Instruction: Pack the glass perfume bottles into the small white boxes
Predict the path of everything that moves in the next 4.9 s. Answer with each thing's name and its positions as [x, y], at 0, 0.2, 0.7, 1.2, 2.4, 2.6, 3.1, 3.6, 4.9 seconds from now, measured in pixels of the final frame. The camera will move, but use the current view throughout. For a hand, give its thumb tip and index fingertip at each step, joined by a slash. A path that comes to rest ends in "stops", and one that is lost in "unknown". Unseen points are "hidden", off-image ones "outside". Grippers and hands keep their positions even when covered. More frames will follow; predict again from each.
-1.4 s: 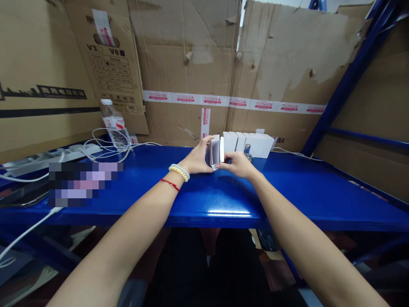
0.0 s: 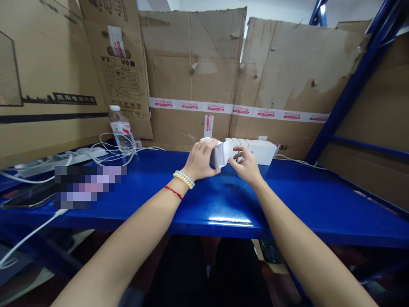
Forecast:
small white perfume box: [220, 154] [219, 155] [216, 166] [215, 163] [217, 168] stops
glass perfume bottle: [242, 159] [242, 159] [242, 159] [242, 159] [242, 159] [242, 159] [242, 159] hidden [244, 170]
left hand: [218, 166]/[219, 142] [224, 167]/[216, 142] [222, 164]/[212, 146] [225, 163]/[208, 146] [221, 153]/[209, 152] [213, 148]/[207, 153] [213, 152]/[212, 147] [222, 160]/[212, 147] [224, 161]/[211, 148]
right hand: [229, 158]/[231, 150] [230, 157]/[224, 154] [230, 165]/[225, 161] [224, 163]/[226, 143] [224, 157]/[221, 154] [229, 153]/[220, 154] [225, 157]/[221, 153] [233, 160]/[227, 155] [242, 166]/[247, 169]

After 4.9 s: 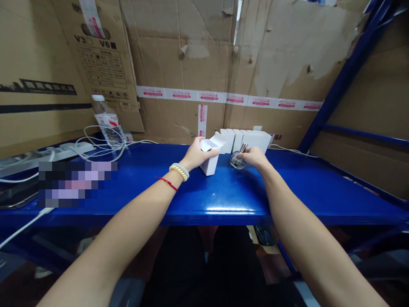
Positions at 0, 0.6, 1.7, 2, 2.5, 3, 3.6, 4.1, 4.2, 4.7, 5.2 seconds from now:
small white perfume box: [210, 159] [213, 151] [209, 168] [214, 159] stops
glass perfume bottle: [238, 159] [227, 145] hidden hidden hidden hidden hidden hidden hidden hidden hidden
left hand: [218, 152]/[206, 139] [220, 162]/[214, 141] [224, 165]/[215, 150] [225, 159]/[211, 139] [219, 157]/[208, 136] [217, 156]/[209, 148] [208, 151]/[206, 134] [212, 151]/[204, 138] [210, 146]/[205, 139] [205, 145]/[203, 139] [192, 139]/[204, 137]
right hand: [237, 157]/[242, 159] [228, 144]/[232, 145] [217, 158]/[214, 158] [229, 142]/[228, 141] [221, 155]/[227, 149] [218, 157]/[221, 147] [218, 154]/[221, 146] [219, 154]/[221, 146] [221, 152]/[224, 145] [222, 148]/[228, 145] [221, 153]/[220, 147]

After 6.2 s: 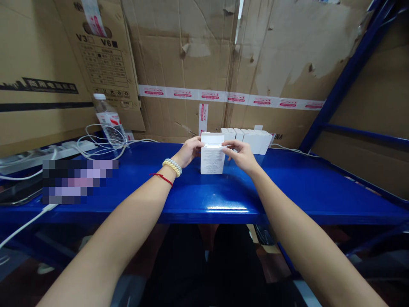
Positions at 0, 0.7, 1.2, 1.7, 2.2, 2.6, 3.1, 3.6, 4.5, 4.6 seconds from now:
right hand: [222, 150]/[221, 147] [224, 143]/[223, 148] [224, 145]/[228, 142] [224, 145]/[225, 143] [223, 146]/[222, 145] [223, 146]/[221, 145] [223, 147]/[217, 143] stops

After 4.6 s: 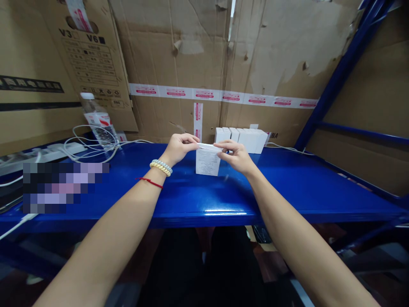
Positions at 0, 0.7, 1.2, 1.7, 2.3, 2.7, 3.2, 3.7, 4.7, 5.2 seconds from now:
left hand: [201, 146]/[197, 147] [199, 146]/[196, 149] [198, 145]/[196, 147] [201, 146]/[198, 148] [201, 145]/[199, 147] [201, 146]/[197, 146] [201, 149]/[198, 147] [201, 152]/[203, 146] [206, 154]/[205, 148] [208, 152]/[203, 150]

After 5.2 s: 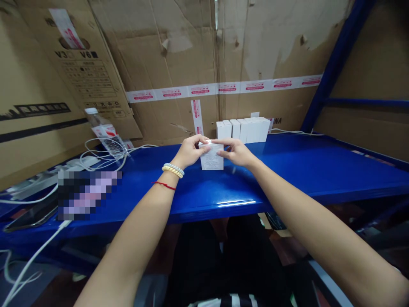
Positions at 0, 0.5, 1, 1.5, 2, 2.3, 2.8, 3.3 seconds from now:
small white perfume box: [212, 156] [211, 156] [209, 155] [203, 152] [205, 147] [210, 141] [215, 133] [214, 133]
left hand: [211, 148]/[205, 146] [207, 146]/[212, 140] [207, 152]/[207, 142] [203, 158]/[202, 138] [205, 156]/[202, 134] [211, 150]/[207, 129] [217, 142]/[213, 125] [197, 157]/[196, 153]
right hand: [218, 153]/[210, 143] [214, 157]/[212, 143] [215, 157]/[210, 141] [216, 158]/[212, 149] [216, 168]/[213, 162] [216, 169]/[213, 163] [214, 169]/[212, 164] [223, 160]/[224, 155]

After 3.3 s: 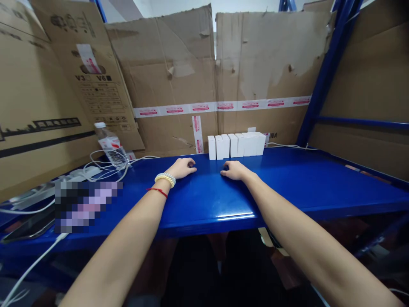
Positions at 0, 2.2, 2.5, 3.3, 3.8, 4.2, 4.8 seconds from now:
left hand: [196, 169]/[195, 164] [210, 187]/[208, 167] [215, 171]/[216, 167] [206, 165]/[206, 164] [203, 160]/[205, 158] [213, 149]/[212, 135] [209, 144]/[205, 141]
right hand: [221, 172]/[222, 167] [198, 188]/[186, 172] [207, 182]/[199, 159] [220, 171]/[220, 168] [219, 174]/[219, 170] stops

